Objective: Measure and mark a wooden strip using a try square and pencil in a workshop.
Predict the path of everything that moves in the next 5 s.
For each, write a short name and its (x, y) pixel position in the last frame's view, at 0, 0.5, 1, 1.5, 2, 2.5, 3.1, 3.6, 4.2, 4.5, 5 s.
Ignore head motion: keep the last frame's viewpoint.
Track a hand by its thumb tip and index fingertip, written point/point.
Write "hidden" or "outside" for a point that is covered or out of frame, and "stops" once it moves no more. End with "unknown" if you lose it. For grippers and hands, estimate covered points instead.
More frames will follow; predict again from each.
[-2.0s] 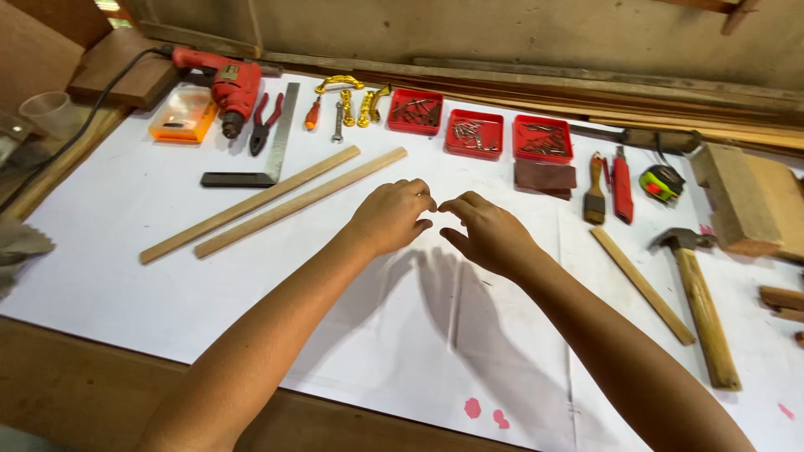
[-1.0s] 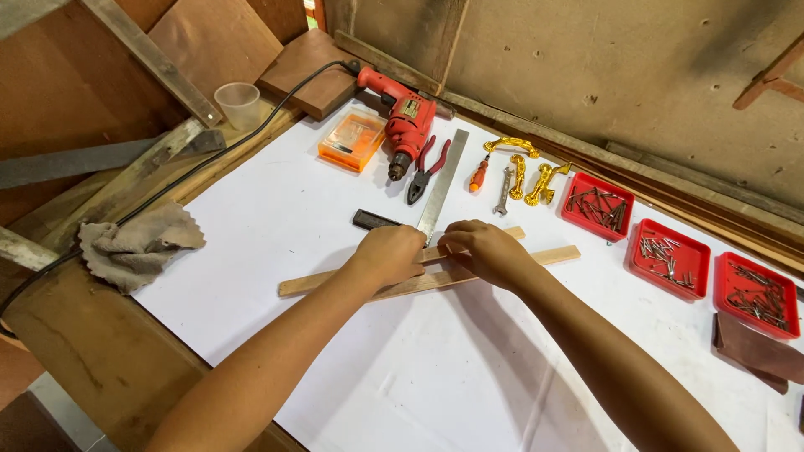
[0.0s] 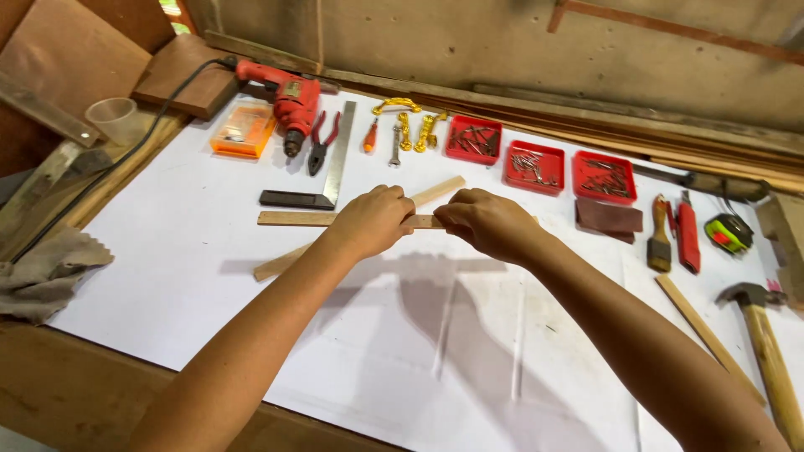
long flat wooden strip: (402, 221) (509, 292) (519, 313) (497, 311) stops
steel try square with black handle: (337, 168) (337, 168) (337, 168) (337, 168) (337, 168) (337, 168) (338, 168) (342, 171) (344, 176) (342, 172) (358, 177)
left hand: (410, 233)/(405, 221) (535, 317)/(528, 304) (552, 337)/(547, 326) (516, 302)/(516, 280) (383, 248)/(380, 227) (316, 191)/(311, 176) (340, 188)/(323, 177) (339, 190)/(326, 184) (346, 198)/(329, 186) (336, 187)/(325, 187) (330, 189)/(329, 184)
right hand: (446, 227)/(442, 223) (578, 324)/(572, 313) (594, 346)/(588, 335) (557, 312)/(551, 284) (427, 250)/(416, 227) (349, 183)/(334, 169) (335, 169)/(325, 164) (342, 171)/(325, 166) (344, 173)/(325, 166) (342, 172)/(325, 164) (346, 175)/(341, 169)

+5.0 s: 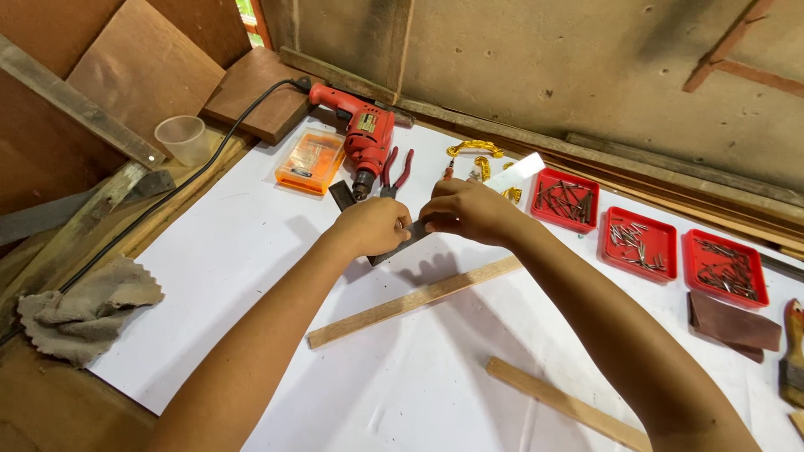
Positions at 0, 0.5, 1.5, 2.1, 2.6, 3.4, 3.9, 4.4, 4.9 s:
steel try square with black handle: (433, 222) (568, 327) (639, 438) (657, 439) stops
left hand: (405, 238)/(403, 230) (545, 351)/(532, 322) (628, 430)/(621, 410) outside (797, 348)/(802, 341) outside outside outside outside
right hand: (430, 228)/(424, 219) (574, 337)/(570, 320) outside/(655, 431) outside outside outside outside outside outside

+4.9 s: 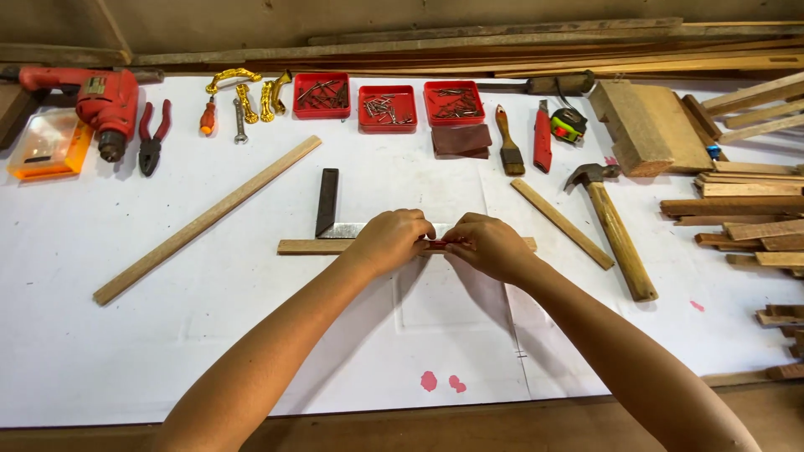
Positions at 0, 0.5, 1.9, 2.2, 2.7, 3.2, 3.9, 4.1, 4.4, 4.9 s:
long flat wooden strip: (407, 246) (407, 246) (407, 246) (407, 246) (407, 246) (407, 246) (407, 246) (407, 246) (391, 240) (330, 221)
steel try square with black handle: (392, 231) (392, 231) (379, 221) (376, 212) (394, 161) (363, 95) (371, 171) (407, 203) (443, 226) (435, 212)
short red pencil: (436, 244) (421, 207) (422, 194) stops
left hand: (425, 246)/(427, 242) (410, 221)/(406, 215) (404, 220)/(399, 216) (398, 207)/(399, 204) (409, 169)/(404, 165) (375, 100)/(370, 101) (378, 191)/(374, 160) (399, 217)/(388, 203) (430, 242)/(421, 225) (363, 231)/(358, 218)
right hand: (447, 249)/(446, 243) (432, 212)/(432, 205) (430, 220)/(429, 216) (429, 207)/(426, 202) (455, 136)/(480, 114) (368, 189)/(363, 166) (400, 190)/(391, 169) (425, 213)/(415, 190) (441, 243)/(447, 219) (421, 223)/(418, 200)

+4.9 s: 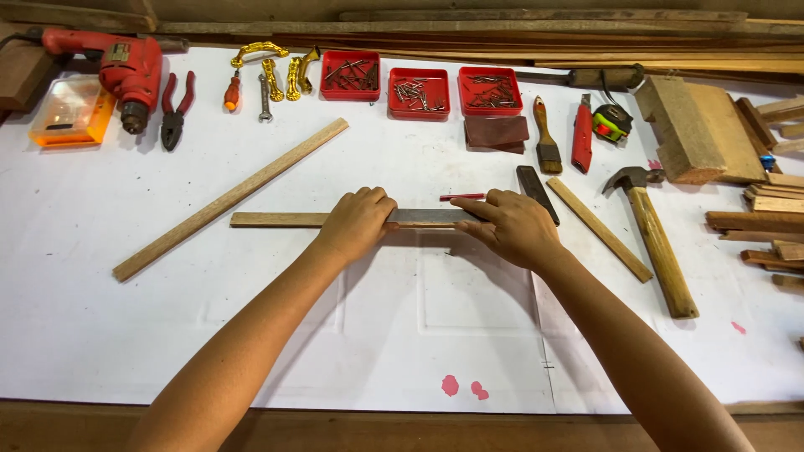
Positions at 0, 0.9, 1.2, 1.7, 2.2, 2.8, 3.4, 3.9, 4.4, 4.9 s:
long flat wooden strip: (362, 220) (345, 214) (350, 205) stops
steel try square with black handle: (475, 217) (539, 210) (531, 210) (528, 212) (532, 211) (535, 172) (541, 180) (528, 214) (522, 207) (526, 206)
left hand: (393, 229)/(388, 215) (485, 224)/(489, 196) (480, 224)/(478, 195) (441, 220)/(448, 202) (446, 220)/(461, 186) (447, 186)/(453, 179) (442, 178)/(448, 168) (451, 220)/(449, 185) (451, 221)/(449, 200) (429, 222)/(436, 189)
right hand: (459, 228)/(456, 202) (531, 216)/(530, 196) (504, 227)/(504, 201) (481, 224)/(479, 195) (486, 224)/(481, 201) (498, 178)/(492, 170) (486, 174)/(482, 172) (485, 201)/(481, 200) (485, 209)/(483, 200) (487, 220)/(477, 199)

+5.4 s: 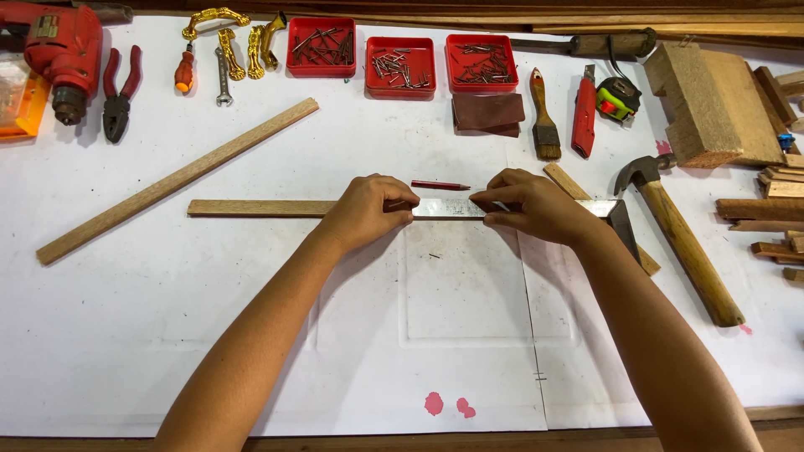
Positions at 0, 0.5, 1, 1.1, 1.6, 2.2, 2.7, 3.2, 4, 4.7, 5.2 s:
steel try square with black handle: (530, 208) (527, 208) (523, 206) (523, 206) (523, 206) (523, 206) (523, 206) (523, 206) (500, 197) (420, 218) (413, 238)
short red pencil: (441, 186) (441, 186) (441, 186) (429, 183) (425, 155) (408, 178) (406, 175) (438, 172) (454, 186) (412, 175) (416, 184)
left hand: (412, 219)/(416, 202) (410, 218)/(413, 206) (396, 203)/(402, 191) (395, 198)/(400, 189) (401, 207)/(398, 204) (393, 209)/(396, 206) (400, 213)/(397, 206) (395, 212)/(396, 209) (407, 211)/(393, 194) (386, 143)/(388, 157) (404, 159)/(390, 167)
right hand: (484, 223)/(471, 200) (481, 225)/(470, 200) (445, 189)/(440, 170) (437, 186)/(435, 174) (423, 173)/(422, 161) (405, 195)/(407, 190) (406, 185)/(408, 179) (447, 183)/(443, 180) (460, 196)/(467, 187) (409, 190)/(416, 187) (414, 207)/(419, 194)

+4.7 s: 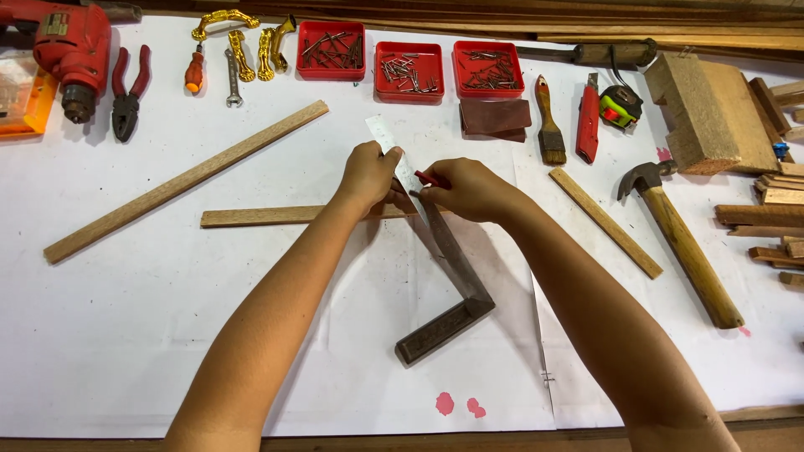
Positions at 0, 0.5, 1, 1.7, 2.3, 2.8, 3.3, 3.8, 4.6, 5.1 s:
long flat wooden strip: (342, 213) (342, 213) (342, 213) (342, 213) (342, 213) (342, 213) (342, 213) (344, 219) (352, 230) (352, 225)
steel try square with black handle: (433, 222) (425, 242) (419, 252) (420, 250) (420, 251) (421, 249) (420, 250) (426, 260) stops
short red pencil: (430, 180) (432, 188) (455, 166) (449, 186) (445, 184) (446, 185) (450, 175) (454, 201) (524, 206) (534, 211)
left hand: (399, 146)/(400, 160) (415, 162)/(401, 171) (417, 178)/(390, 142) (424, 226)/(410, 178) (425, 228)/(411, 181) (426, 227)/(410, 180) (424, 227)/(411, 183) (415, 211)/(423, 198) (480, 220)/(480, 212) (438, 212)/(442, 202)
right hand: (423, 194)/(429, 190) (427, 210)/(430, 198) (439, 166)/(436, 183) (432, 195)/(435, 201) (427, 194)/(432, 198) (431, 196)/(435, 201) (438, 177)/(436, 180) (440, 210)/(441, 200) (518, 211)/(514, 192) (463, 222)/(460, 202)

